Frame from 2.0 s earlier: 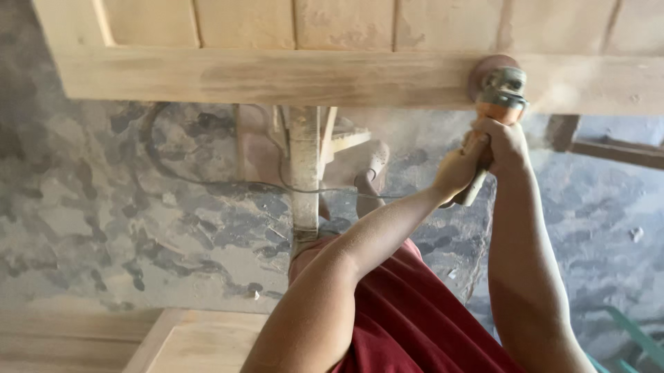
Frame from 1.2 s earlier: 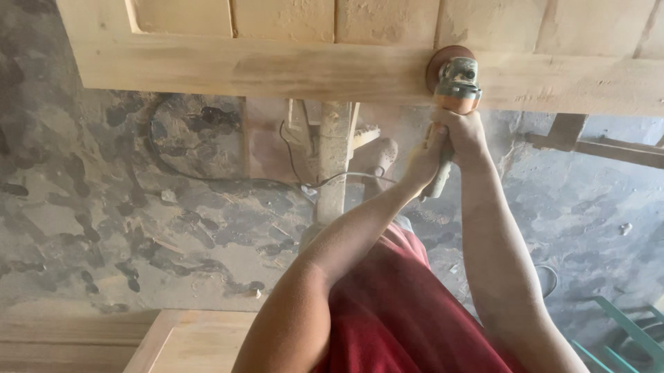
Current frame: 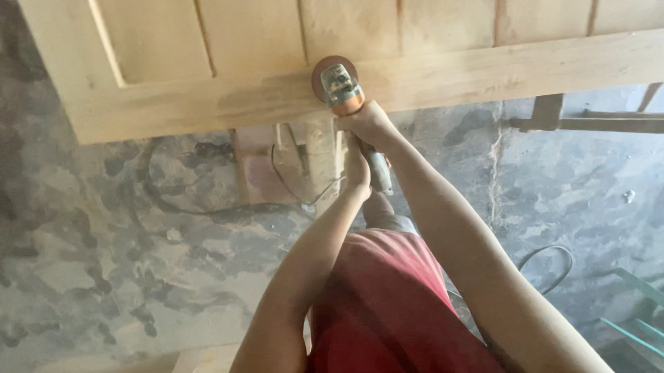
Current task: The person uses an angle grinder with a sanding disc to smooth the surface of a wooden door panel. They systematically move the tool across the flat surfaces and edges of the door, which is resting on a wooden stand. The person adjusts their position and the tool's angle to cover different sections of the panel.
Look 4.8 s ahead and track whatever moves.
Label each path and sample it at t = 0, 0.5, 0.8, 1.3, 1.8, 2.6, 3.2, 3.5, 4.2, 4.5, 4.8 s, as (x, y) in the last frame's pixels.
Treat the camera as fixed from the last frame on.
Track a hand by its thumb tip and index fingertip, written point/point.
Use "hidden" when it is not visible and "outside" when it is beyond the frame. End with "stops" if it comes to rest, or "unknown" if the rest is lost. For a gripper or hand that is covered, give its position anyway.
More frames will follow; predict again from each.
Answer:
orange and grey angle grinder with sanding disc: (353, 116) (446, 108) (506, 98) (546, 93) (478, 91) (341, 121) (440, 103) (392, 115) (392, 122) (470, 109) (581, 90)
left hand: (347, 132)/(375, 139) (436, 120)/(458, 142) (497, 110)/(509, 130) (539, 106)/(539, 135) (468, 105)/(478, 128) (340, 139)/(355, 133) (425, 115)/(441, 142) (386, 133)/(409, 137) (386, 138)/(404, 134) (460, 127)/(479, 131) (567, 102)/(582, 122)
right hand: (339, 125)/(344, 124) (433, 112)/(435, 111) (490, 100)/(491, 93) (532, 90)/(529, 84) (462, 93)/(465, 88) (337, 132)/(343, 124) (427, 107)/(427, 103) (387, 125)/(391, 118) (385, 132)/(390, 126) (465, 117)/(465, 115) (575, 94)/(573, 91)

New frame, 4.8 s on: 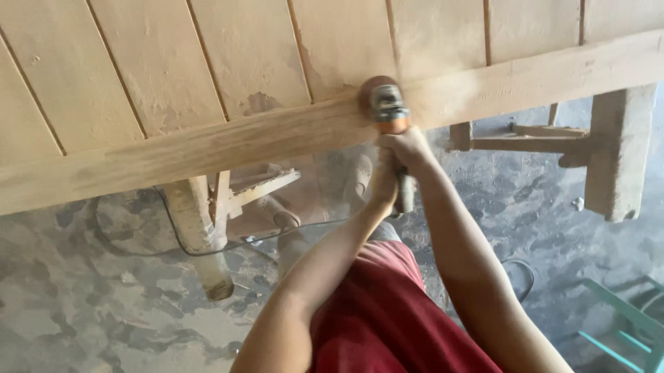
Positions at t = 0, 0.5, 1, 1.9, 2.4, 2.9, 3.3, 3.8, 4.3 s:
orange and grey angle grinder with sanding disc: (395, 137) (502, 121) (437, 124) (341, 140) (314, 152) (377, 134) (467, 117) (482, 121) (414, 126)
left hand: (388, 149)/(412, 164) (477, 131)/(486, 146) (438, 143)/(436, 147) (332, 153)/(359, 167) (312, 170)/(334, 165) (373, 151)/(391, 151) (456, 130)/(472, 147) (474, 132)/(472, 152) (406, 139)/(417, 154)
right hand: (382, 144)/(385, 139) (490, 119)/(483, 112) (422, 124)/(423, 120) (328, 145)/(332, 139) (305, 163)/(310, 154) (371, 142)/(376, 134) (454, 122)/(456, 116) (471, 117)/(471, 114) (397, 128)/(402, 125)

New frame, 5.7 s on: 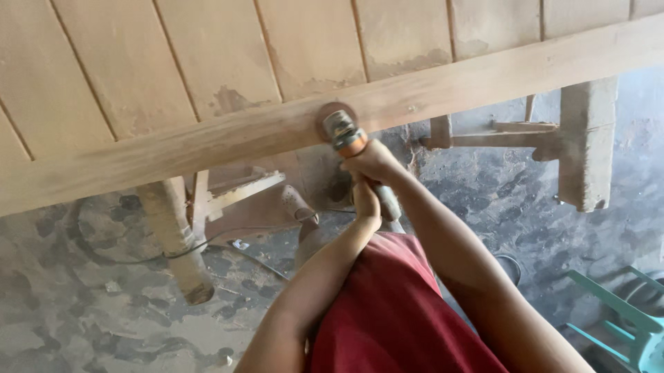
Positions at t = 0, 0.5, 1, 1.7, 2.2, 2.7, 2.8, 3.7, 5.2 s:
orange and grey angle grinder with sanding disc: (357, 155) (487, 131) (440, 140) (362, 156) (309, 169) (269, 178) (269, 178) (428, 136) (458, 127)
left hand: (358, 169)/(374, 167) (478, 143)/(480, 167) (431, 151)/(441, 171) (356, 168)/(373, 182) (299, 181)/(330, 195) (267, 193)/(293, 187) (271, 193)/(294, 185) (423, 146)/(433, 167) (450, 136)/(451, 149)
right hand: (347, 169)/(353, 161) (477, 131)/(475, 125) (426, 140)/(425, 137) (345, 160)/(346, 156) (297, 174)/(299, 171) (255, 190)/(261, 184) (258, 192)/(267, 184) (418, 139)/(418, 135) (446, 128)/(441, 124)

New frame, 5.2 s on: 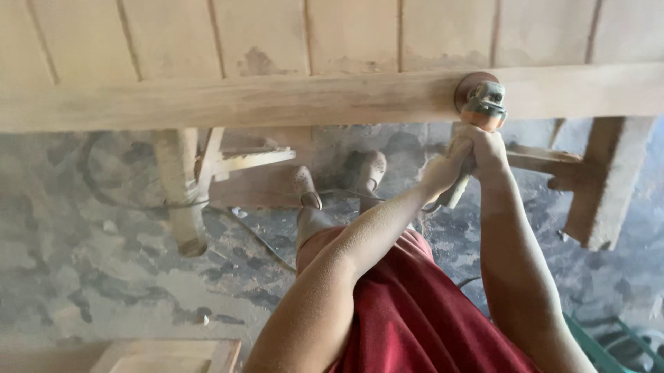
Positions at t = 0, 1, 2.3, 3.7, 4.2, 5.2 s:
orange and grey angle grinder with sanding disc: (476, 133) (249, 145) (162, 174) (433, 224) (515, 228) (588, 157)
left hand: (466, 140)/(464, 154) (239, 155)/(269, 175) (156, 188)/(194, 188) (413, 237)/(414, 251) (485, 252)/(480, 259) (566, 167)/(577, 176)
right hand: (464, 131)/(460, 126) (233, 148)/(236, 147) (137, 189)/(152, 180) (433, 236)/(433, 230) (519, 236)/(517, 227) (602, 162)/(596, 163)

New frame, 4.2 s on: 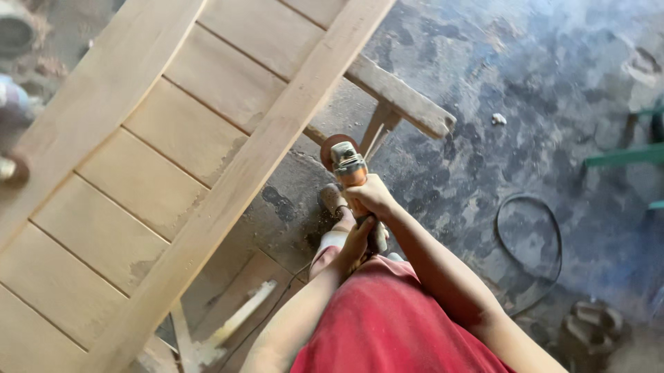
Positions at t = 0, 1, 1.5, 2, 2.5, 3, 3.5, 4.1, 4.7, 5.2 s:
orange and grey angle grinder with sanding disc: (356, 188) (356, 107) (404, 40) outside outside (371, 38) (340, 96) (307, 149) (394, 17) outside
left hand: (372, 217)/(380, 223) (356, 123)/(377, 116) (404, 56)/(421, 54) outside/(454, 3) outside/(435, 18) (370, 48)/(398, 56) (338, 107)/(368, 106) (314, 155)/(331, 141) (392, 32)/(414, 34) outside
right hand: (348, 193)/(346, 188) (353, 105)/(357, 106) (402, 40)/(402, 42) outside outside (363, 45)/(364, 45) (333, 106)/(329, 102) (311, 138)/(312, 135) (385, 21)/(384, 19) outside

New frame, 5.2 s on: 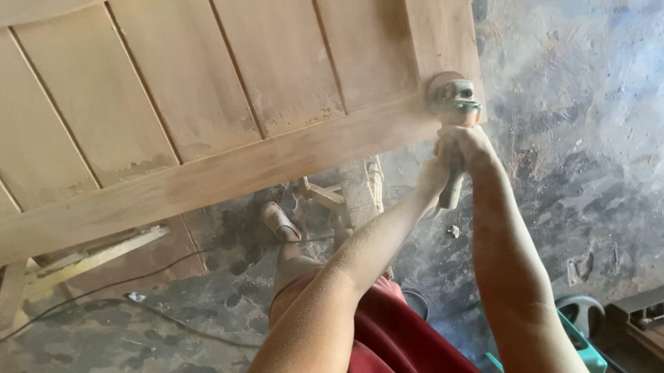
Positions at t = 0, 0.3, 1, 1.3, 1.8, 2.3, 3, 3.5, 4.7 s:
orange and grey angle grinder with sanding disc: (455, 135) (412, 139) (347, 156) (318, 163) (259, 183) (197, 199) (300, 181) (364, 166) (374, 158)
left hand: (445, 138)/(460, 161) (399, 146)/(420, 168) (335, 163)/(361, 179) (307, 172)/(337, 190) (245, 193)/(283, 202) (188, 214)/(228, 209) (291, 196)/(320, 191) (353, 177)/(373, 177) (363, 170)/(383, 169)
right hand: (443, 133)/(442, 132) (398, 138)/(399, 136) (330, 158)/(332, 147) (299, 167)/(302, 161) (242, 188)/(248, 185) (181, 211)/(190, 204) (284, 191)/(293, 186) (350, 173)/(358, 168) (360, 168)/(367, 156)

